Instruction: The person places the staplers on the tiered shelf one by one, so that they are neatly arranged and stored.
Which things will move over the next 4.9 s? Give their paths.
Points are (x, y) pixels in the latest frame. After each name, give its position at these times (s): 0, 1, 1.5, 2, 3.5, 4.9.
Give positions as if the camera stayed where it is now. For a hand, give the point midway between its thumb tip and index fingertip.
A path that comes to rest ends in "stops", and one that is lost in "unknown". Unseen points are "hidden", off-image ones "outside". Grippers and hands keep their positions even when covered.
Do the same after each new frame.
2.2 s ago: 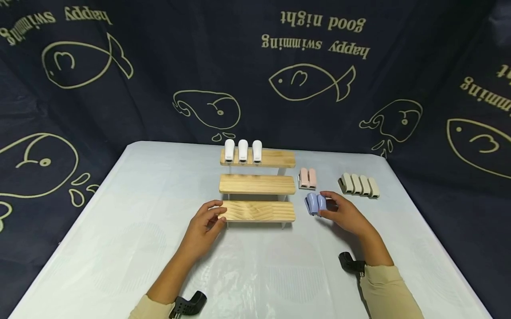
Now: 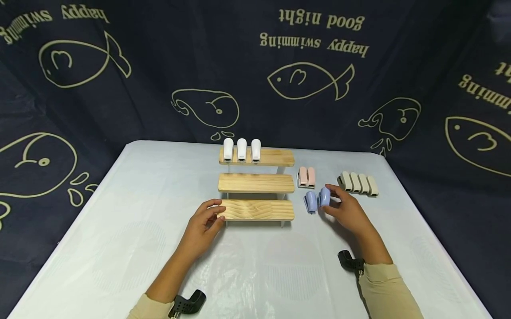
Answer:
blue stapler: (324, 197) (319, 187) (301, 170) (285, 158) (269, 151) (269, 151)
right hand: (326, 197) (320, 187) (302, 169) (285, 157) (268, 150) (295, 170)

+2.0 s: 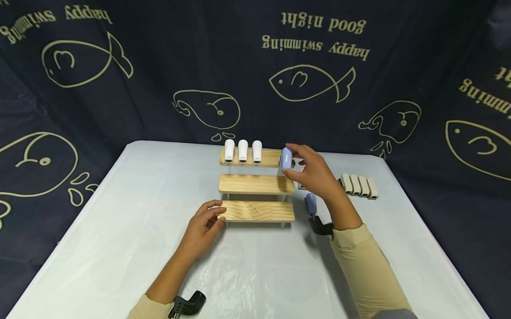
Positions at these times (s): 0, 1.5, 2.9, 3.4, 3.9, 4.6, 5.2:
blue stapler: (286, 159) (270, 153) stops
right hand: (286, 159) (270, 152) (296, 171) (312, 195) (314, 203) stops

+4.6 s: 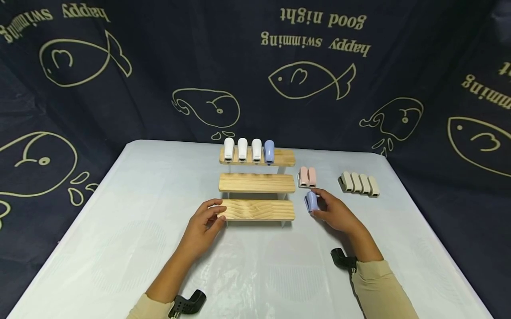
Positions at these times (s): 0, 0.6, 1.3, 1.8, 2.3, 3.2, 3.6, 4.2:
blue stapler: (311, 202) (311, 200) (311, 192) (310, 189) (310, 181) (292, 157) (284, 151) (282, 151)
right hand: (313, 202) (313, 200) (312, 192) (311, 189) (311, 182) (292, 156) (285, 150) (283, 149)

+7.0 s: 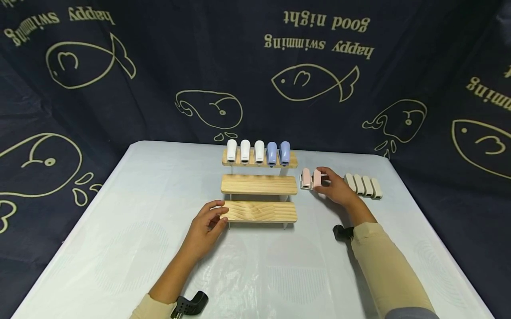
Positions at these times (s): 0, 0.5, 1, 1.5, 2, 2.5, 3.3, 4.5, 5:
pink stapler: (317, 179) (320, 179) (312, 182) (293, 183) (271, 182) (248, 184) (234, 185) (232, 178) (232, 178)
right hand: (317, 178) (320, 179) (312, 182) (293, 184) (270, 181) (246, 184) (232, 185) stops

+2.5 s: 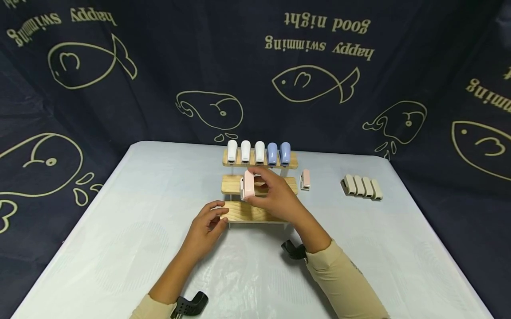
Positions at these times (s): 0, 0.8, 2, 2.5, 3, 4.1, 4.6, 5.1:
pink stapler: (248, 184) (234, 186) (232, 179) stops
right hand: (246, 184) (232, 185) (231, 181) (232, 182) (234, 184) (308, 177) stops

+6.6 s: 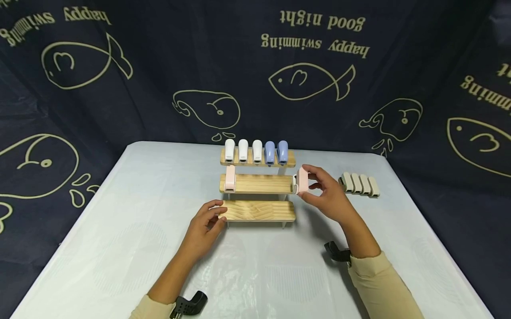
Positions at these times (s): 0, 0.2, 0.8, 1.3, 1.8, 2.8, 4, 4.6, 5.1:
pink stapler: (302, 181) (288, 182) (253, 186) (244, 184) (243, 183) (241, 178) stops
right hand: (301, 181) (288, 183) (251, 186) (243, 185) (241, 185) (240, 181) (245, 184) (283, 171) (350, 174)

